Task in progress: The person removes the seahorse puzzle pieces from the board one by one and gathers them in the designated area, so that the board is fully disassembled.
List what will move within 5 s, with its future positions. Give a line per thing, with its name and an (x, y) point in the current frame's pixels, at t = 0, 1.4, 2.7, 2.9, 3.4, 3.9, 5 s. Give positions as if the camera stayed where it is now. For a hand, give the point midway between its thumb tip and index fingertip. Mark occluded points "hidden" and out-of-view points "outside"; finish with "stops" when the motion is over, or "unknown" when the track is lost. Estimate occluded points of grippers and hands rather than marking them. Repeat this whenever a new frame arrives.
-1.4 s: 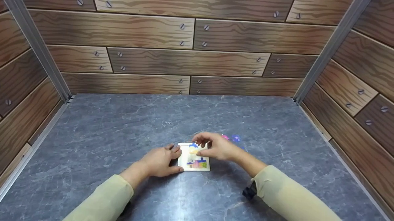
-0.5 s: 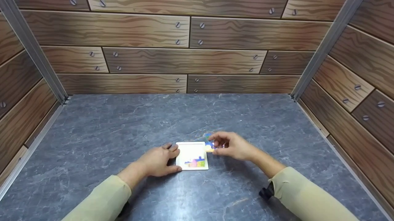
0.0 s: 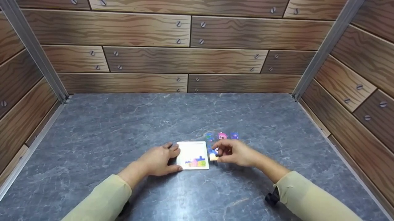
right hand: (220, 158) (220, 163) (221, 164) (221, 164) (221, 164) (222, 160) (199, 160)

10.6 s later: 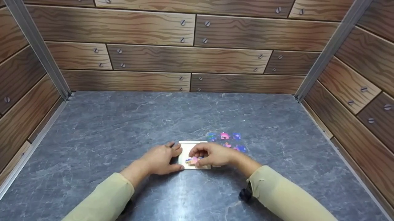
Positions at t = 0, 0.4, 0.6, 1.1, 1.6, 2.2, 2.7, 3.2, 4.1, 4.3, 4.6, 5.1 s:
pink and orange puzzle piece: (194, 161) (194, 161) (193, 160) (201, 156) (217, 154) (230, 158) (233, 163) stops
right hand: (199, 163) (199, 162) (199, 161) (208, 155) (221, 154) (235, 160) (237, 163) stops

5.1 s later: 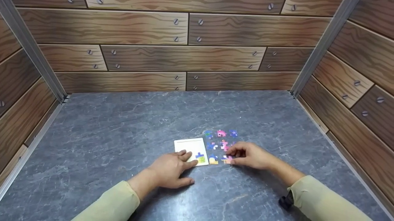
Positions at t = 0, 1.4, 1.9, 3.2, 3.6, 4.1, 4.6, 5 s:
right hand: (233, 160) (207, 158) stops

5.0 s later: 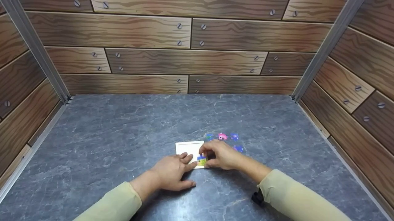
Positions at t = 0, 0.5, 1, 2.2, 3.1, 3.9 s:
blue and green puzzle piece: (201, 161) (202, 160) (209, 154) (235, 154) (242, 161) (242, 161)
right hand: (209, 162) (208, 161) (215, 156) (240, 155) (246, 162) (246, 162)

